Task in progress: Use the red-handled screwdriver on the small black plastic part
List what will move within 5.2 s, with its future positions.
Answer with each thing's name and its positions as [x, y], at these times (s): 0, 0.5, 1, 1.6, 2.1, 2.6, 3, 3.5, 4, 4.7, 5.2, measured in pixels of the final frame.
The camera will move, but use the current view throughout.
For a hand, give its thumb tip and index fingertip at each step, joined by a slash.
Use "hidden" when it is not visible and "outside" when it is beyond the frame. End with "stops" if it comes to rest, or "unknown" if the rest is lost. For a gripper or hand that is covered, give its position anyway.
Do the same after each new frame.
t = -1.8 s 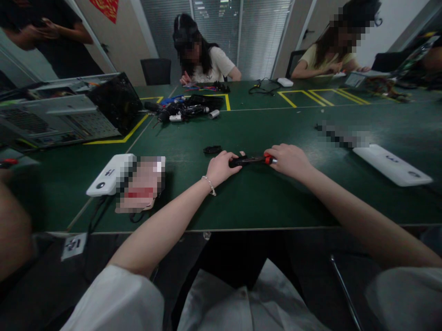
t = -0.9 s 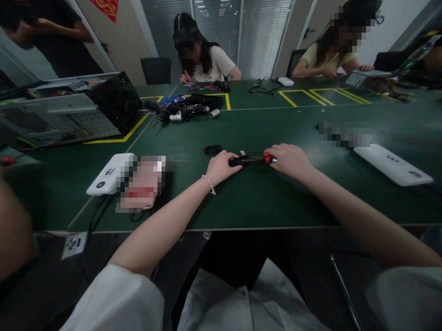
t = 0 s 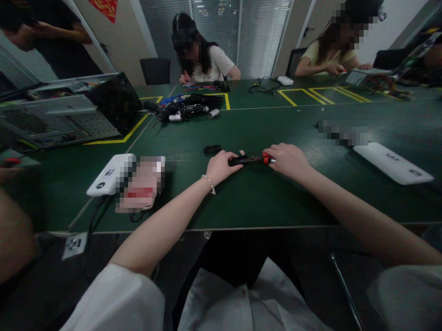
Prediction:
red-handled needle-nose pliers: [266, 159] [266, 160] [266, 159] [270, 155] [281, 153] [280, 154] [280, 151] [284, 142] [270, 153] [277, 144] [275, 131]
right hand: [268, 161]/[264, 155] [269, 161]/[265, 156] [269, 161]/[267, 157] [270, 158]/[269, 156] [282, 156]/[280, 153] [283, 158]/[280, 154] [284, 154]/[277, 149] [280, 148]/[277, 140] [272, 157]/[267, 147] [273, 148]/[270, 141] [273, 126]/[262, 131]

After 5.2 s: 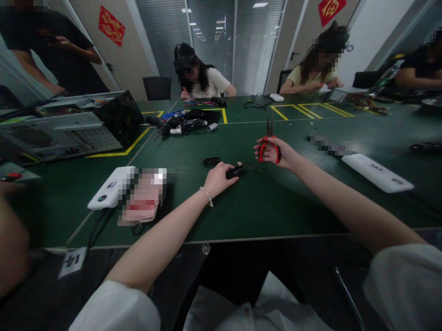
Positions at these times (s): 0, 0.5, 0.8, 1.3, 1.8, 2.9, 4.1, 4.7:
red-handled needle-nose pliers: [269, 143] [273, 149] [271, 148] [268, 142] [258, 160] [259, 163] [257, 165] [256, 165]
right hand: [268, 139]/[258, 143] [280, 136]/[261, 146] [276, 138]/[260, 148] [265, 146]/[262, 144] [256, 165]/[256, 157] [259, 166]/[256, 160] [257, 168]/[255, 162] [255, 167]/[255, 163]

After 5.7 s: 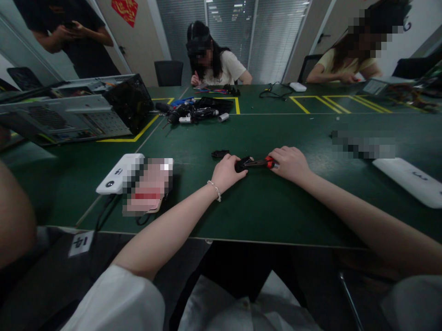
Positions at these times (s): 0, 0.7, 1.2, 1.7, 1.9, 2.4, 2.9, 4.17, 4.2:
right hand: [270, 163]/[270, 159] [265, 167]/[269, 160] [263, 167]/[269, 161] [263, 168]/[267, 161] [263, 168]/[268, 161] [264, 168]/[268, 160] [264, 168]/[269, 160] [269, 164]/[269, 160] [270, 164]/[269, 160]

